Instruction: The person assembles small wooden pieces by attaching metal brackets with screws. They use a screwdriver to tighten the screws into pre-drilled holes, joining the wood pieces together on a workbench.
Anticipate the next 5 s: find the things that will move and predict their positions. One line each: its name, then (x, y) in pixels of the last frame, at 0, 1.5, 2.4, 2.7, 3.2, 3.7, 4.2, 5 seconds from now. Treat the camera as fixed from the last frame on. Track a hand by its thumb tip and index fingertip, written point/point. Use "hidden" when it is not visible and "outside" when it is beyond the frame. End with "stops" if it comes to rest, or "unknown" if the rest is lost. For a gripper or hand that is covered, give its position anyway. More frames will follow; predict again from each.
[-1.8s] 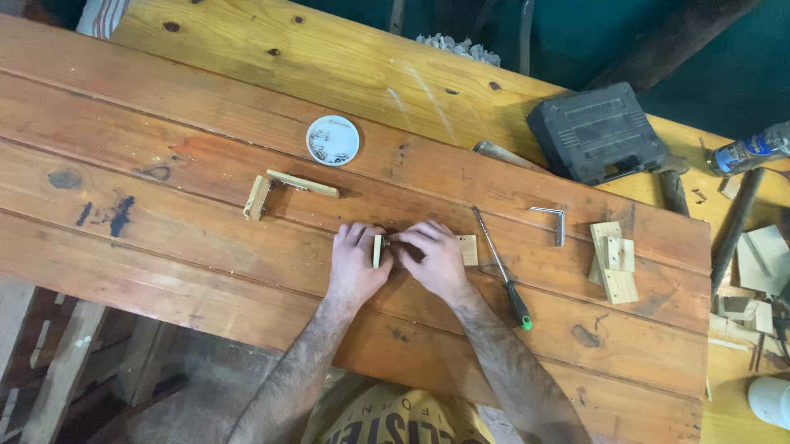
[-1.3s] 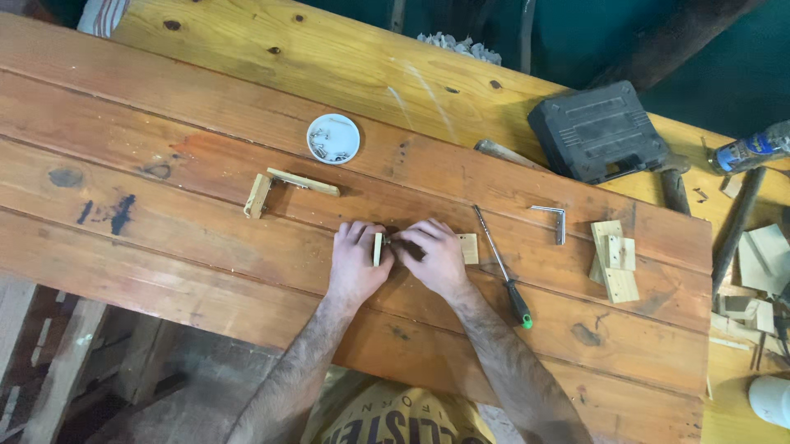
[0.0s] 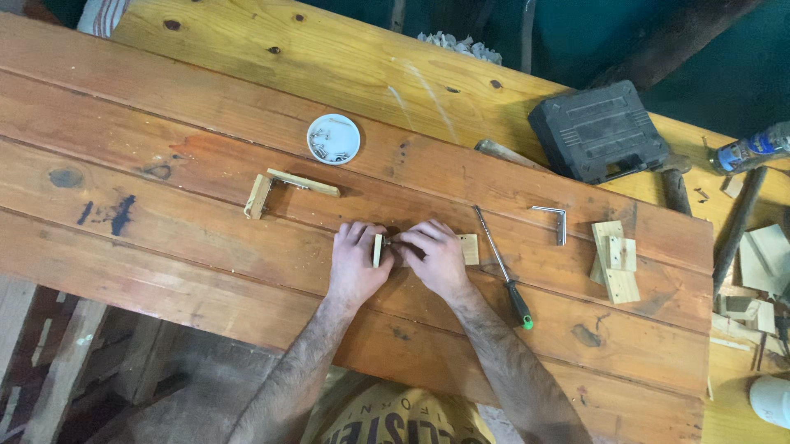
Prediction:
L-shaped wooden assembly with metal bracket: (397, 252) (409, 251) (412, 251) (413, 251) (415, 251) (410, 253) stops
right hand: (401, 244)/(401, 241) (363, 163)/(361, 158) (339, 148)/(338, 140) (335, 151)/(337, 144) (377, 187)/(377, 183) (420, 242)/(414, 239) (414, 242)/(410, 242) (413, 244)/(410, 240)

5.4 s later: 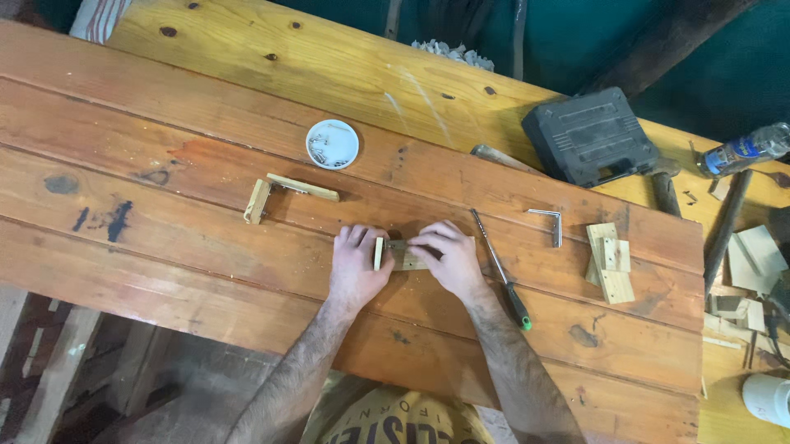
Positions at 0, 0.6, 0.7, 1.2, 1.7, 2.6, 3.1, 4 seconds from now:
L-shaped wooden assembly with metal bracket: (406, 255) (406, 256) (406, 256) (405, 256) (406, 257) (425, 254) (423, 256) (420, 258)
screwdriver with black and green handle: (504, 277) (504, 277) (504, 277) (504, 277) (504, 277) (520, 265) (454, 246) (403, 247)
left hand: (385, 253)/(387, 241) (384, 254)/(385, 243) (384, 253)/(386, 242) (384, 254)/(385, 243) (385, 255)/(386, 243) (401, 281)/(389, 240) (394, 264)/(388, 242) (390, 256)/(392, 223)
right hand: (410, 247)/(411, 244) (410, 247)/(408, 244) (410, 246)/(410, 244) (412, 246)/(411, 244) (410, 247)/(412, 243) (528, 285)/(535, 273) (479, 251)/(475, 246) (436, 245)/(429, 240)

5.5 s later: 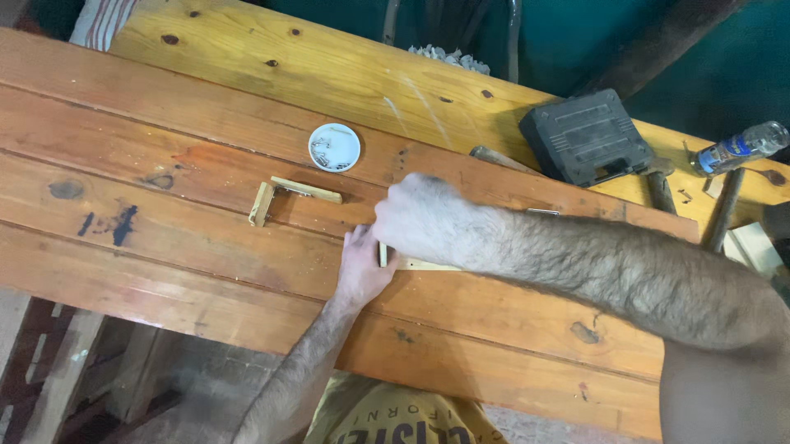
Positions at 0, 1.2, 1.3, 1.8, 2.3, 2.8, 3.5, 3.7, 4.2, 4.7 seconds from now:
right hand: (403, 224)/(406, 233) (402, 224)/(413, 231) (405, 225)/(419, 233) (396, 228)/(414, 226) (399, 233)/(410, 238) (409, 232)/(417, 225) (410, 231)/(417, 226) (428, 229)/(438, 220) (411, 229)/(420, 234) (402, 229)/(413, 242)

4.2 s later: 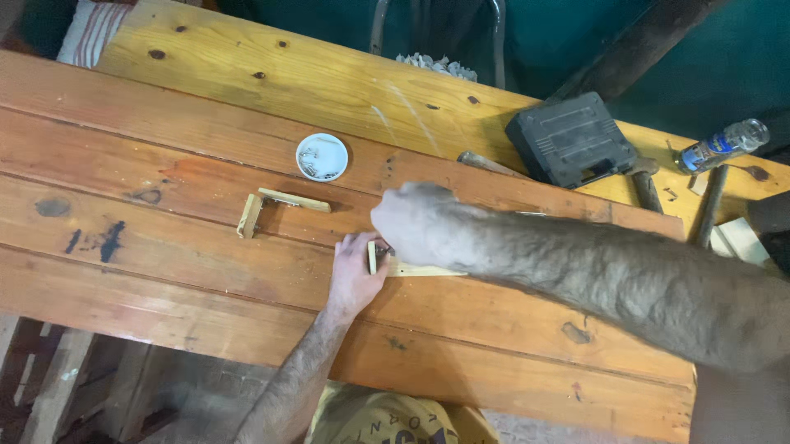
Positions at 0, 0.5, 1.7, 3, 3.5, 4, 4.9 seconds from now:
L-shaped wooden assembly with metal bracket: (412, 269) (415, 269) (373, 263) (372, 273) (380, 265) (413, 270) (402, 268)
right hand: (397, 236)/(406, 240) (387, 236)/(399, 249) (391, 254)/(398, 254) (381, 245)/(383, 252) (373, 237)/(374, 249) (372, 237)/(387, 252) (379, 239)/(388, 248)

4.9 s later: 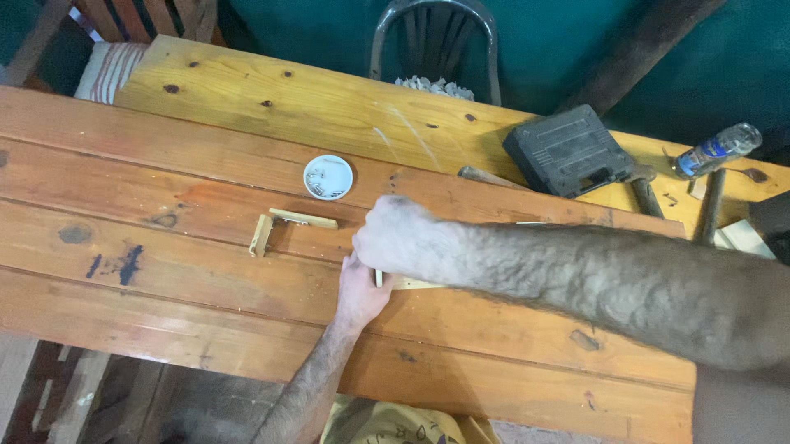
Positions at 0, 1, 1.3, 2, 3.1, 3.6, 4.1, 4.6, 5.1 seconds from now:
L-shaped wooden assembly with metal bracket: (407, 281) (419, 277) (420, 276) (382, 283) (416, 281) (418, 281) (406, 283) (407, 284) hidden
left hand: (387, 275)/(387, 248) (387, 273)/(384, 258) (388, 275)/(382, 259) (383, 280)/(385, 260) (385, 275)/(385, 261) (383, 276)/(382, 265) (386, 278)/(386, 259) stops
right hand: (384, 252)/(393, 261) (368, 240)/(377, 253) (377, 236)/(384, 245) (384, 248)/(388, 259) (390, 247)/(398, 253) (381, 244)/(390, 257) (380, 256)/(390, 270) (379, 243)/(388, 256) (380, 251)/(386, 262)

